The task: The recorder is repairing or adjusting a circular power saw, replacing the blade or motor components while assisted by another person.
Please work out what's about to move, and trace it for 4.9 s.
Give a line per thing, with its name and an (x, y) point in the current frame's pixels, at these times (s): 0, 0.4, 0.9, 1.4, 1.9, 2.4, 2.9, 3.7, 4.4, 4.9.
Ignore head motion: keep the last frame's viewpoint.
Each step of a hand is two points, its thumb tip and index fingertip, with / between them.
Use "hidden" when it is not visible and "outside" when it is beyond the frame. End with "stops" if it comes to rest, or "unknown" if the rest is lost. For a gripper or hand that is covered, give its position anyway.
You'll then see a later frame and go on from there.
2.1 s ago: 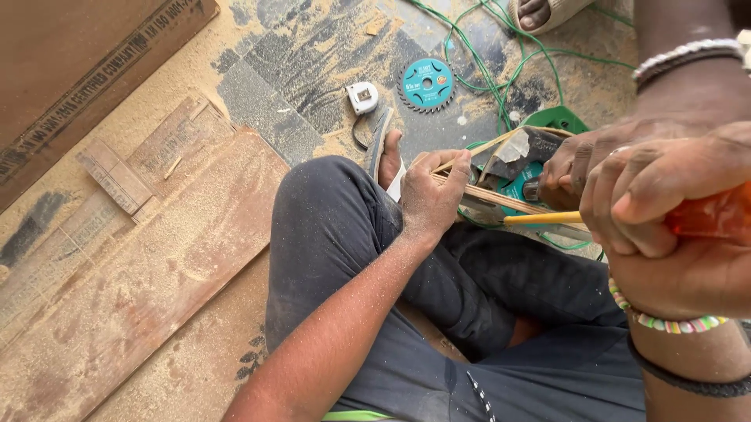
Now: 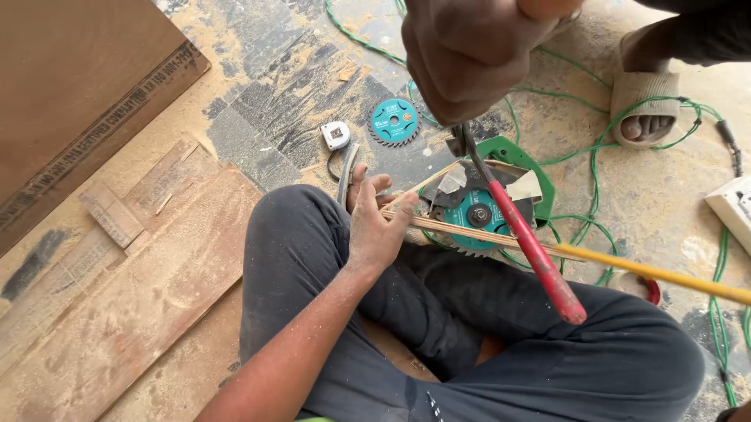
red-handled pincers: (499, 193) (499, 193) (499, 193) (351, 196) (476, 231) (447, 217) (401, 135) (419, 234) (575, 177) (533, 183)
orange-handled screwdriver: hidden (603, 267) (589, 281) (536, 241) (534, 170) (474, 153) (452, 127) stops
left hand: (413, 196)/(386, 180) (425, 233)/(406, 180) (495, 228)/(380, 120) (360, 175)/(377, 169) (501, 243)/(524, 248) (473, 213)/(494, 214) (430, 134)/(461, 125) (457, 225)/(482, 209) (573, 169)/(581, 160) (521, 190)/(529, 148)

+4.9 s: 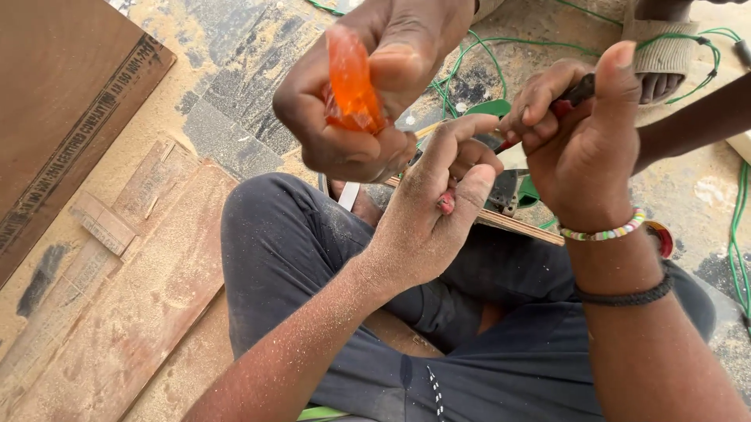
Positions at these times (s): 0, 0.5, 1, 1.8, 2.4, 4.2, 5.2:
red-handled pincers: (499, 164) (484, 168) (500, 172) (343, 289) (337, 276) (390, 153) (406, 203)
orange-handled screwdriver: (370, 129) (370, 129) (370, 129) (416, 89) (538, 199) (488, 280) (488, 280)
green circular saw with plywood base: (499, 182) (499, 182) (499, 182) (499, 182) (499, 182) hidden (455, 180)
left hand: (485, 174)/(489, 125) (474, 173)/(481, 116) (523, 178)/(517, 111) (342, 256)/(374, 246) (317, 243)/(358, 216) (368, 114)/(412, 85) (381, 209)/(434, 168)
right hand: (635, 65)/(547, 140) (615, 86)/(536, 153) (629, 110)/(553, 157) (383, 206)/(396, 186) (695, 109)/(688, 100) unknown

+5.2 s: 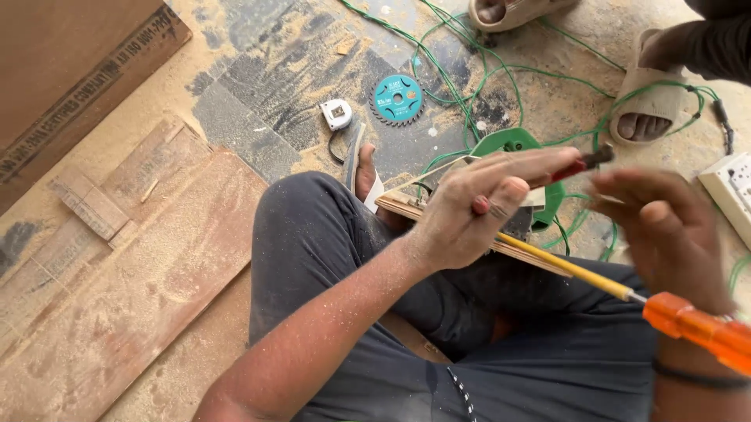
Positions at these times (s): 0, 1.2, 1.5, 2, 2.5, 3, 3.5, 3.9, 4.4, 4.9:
red-handled pincers: (534, 185) (549, 187) (549, 199) (530, 203) (563, 189) (566, 178) (583, 196) (575, 169) (575, 184) (589, 193)
left hand: (525, 186)/(559, 157) (524, 211)/(550, 169) (519, 220)/(535, 198) (528, 228)/(560, 199) (536, 222)/(563, 198) (539, 195)/(551, 198) (544, 217)/(567, 203) (566, 212)/(518, 103) (595, 214)/(544, 134) (591, 227)/(548, 145)
right hand: (672, 206)/(630, 179) (632, 284)/(568, 169) (645, 199)/(506, 184) (612, 185)/(499, 196) (635, 181)/(515, 166) (652, 134)/(502, 139) (638, 167)/(504, 179) (643, 150)/(514, 157) (633, 159)/(525, 148) (670, 231)/(545, 136)

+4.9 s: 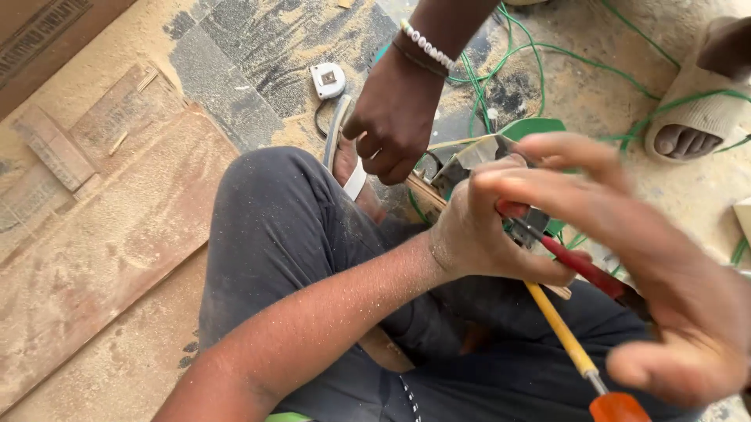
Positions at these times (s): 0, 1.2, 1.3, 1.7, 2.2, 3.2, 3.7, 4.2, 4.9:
red-handled pincers: (557, 249) (550, 248) (550, 249) (548, 242) (584, 184) (508, 216) (144, 269) (207, 331) hidden
green circular saw with plywood base: (499, 182) (499, 182) (499, 182) (499, 182) (499, 182) (499, 182) (482, 178) (474, 181) (483, 162)
left hand: (567, 268)/(531, 176) (548, 275)/(599, 169) (545, 277)/(607, 170) (512, 285)/(630, 176) (547, 276)/(602, 142) (572, 57)/(559, 162) outside/(42, 221) (160, 304)/(158, 300) (424, 161)/(400, 118)
right hand: (607, 353)/(510, 183) (562, 278)/(572, 176) (572, 282)/(591, 179) (588, 282)/(642, 175) outside (558, 267)/(537, 277) (483, 211)/(478, 192) (480, 204)/(475, 191) (487, 177)/(495, 174)

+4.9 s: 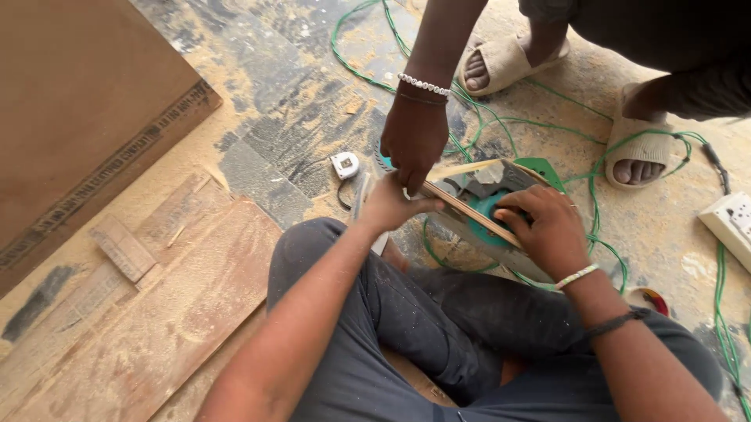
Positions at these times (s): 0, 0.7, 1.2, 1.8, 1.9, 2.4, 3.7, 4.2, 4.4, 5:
green circular saw with plywood base: (493, 202) (501, 227) (498, 218) (499, 218) (498, 216) (500, 218) (496, 219) (499, 219) (502, 220) (506, 216)
teal saw blade: (495, 218) (517, 240) (494, 226) (497, 226) (498, 224) (504, 223) (490, 226) (497, 228) (502, 234) (508, 234)
small dark blade bolt: hidden (504, 247) (494, 237) (499, 234) (499, 234) (500, 234) (494, 233) (496, 234) (498, 237) (506, 233)
left hand: (440, 210)/(412, 180) (432, 280)/(412, 261) (461, 264)/(459, 239) (486, 264)/(487, 267) (486, 267)/(487, 264) (477, 261)/(483, 265) (471, 259)/(478, 265) (468, 260)/(475, 267) (471, 260)/(479, 265) (474, 254)/(482, 262)
right hand: (500, 212)/(506, 209) (503, 258)/(507, 248) (496, 246)/(493, 237) (502, 237)/(515, 237) (503, 240)/(507, 222) (498, 242)/(507, 235) (502, 248)/(491, 236) (505, 246)/(498, 236) (494, 244)/(514, 243) (502, 232)/(519, 218)

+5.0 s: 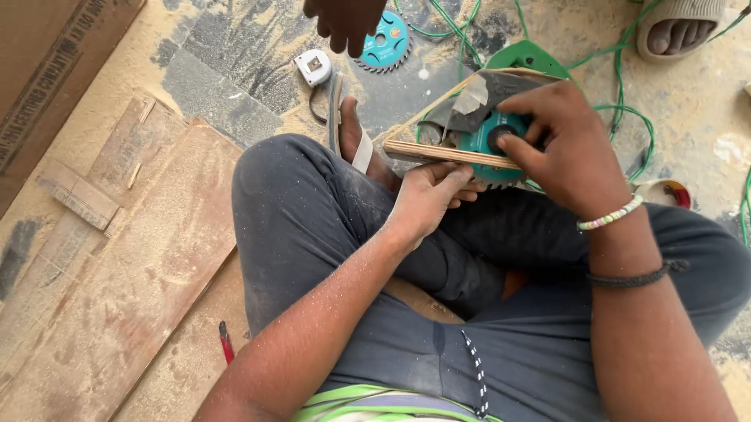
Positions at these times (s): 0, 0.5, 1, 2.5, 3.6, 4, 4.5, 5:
green circular saw with plywood base: (502, 117) (503, 108) (504, 108) (509, 118) (527, 106) stops
teal saw blade: (498, 143) (498, 138) (498, 135) (496, 156) (473, 185) (473, 214) (466, 217) (524, 224)
teal saw blade: (381, 41) (381, 41) (381, 41) (381, 41) (381, 41) (381, 41) (396, 27) outside
small dark blade bolt: (501, 140) (501, 131) (551, 120) hidden hidden hidden hidden hidden
left hand: (466, 168)/(476, 176) (466, 164)/(474, 168) (464, 162)/(474, 167) (464, 190)/(444, 198) (513, 113)/(491, 107) (373, 8)/(372, 26) (405, 58)/(362, 10) outside
right hand: (496, 138)/(517, 119) (503, 139)/(495, 121) (564, 110)/(562, 112) (510, 194)/(506, 199) (488, 220)/(485, 225) (494, 245)/(487, 251) (486, 246)/(480, 251) (558, 261)/(548, 262)

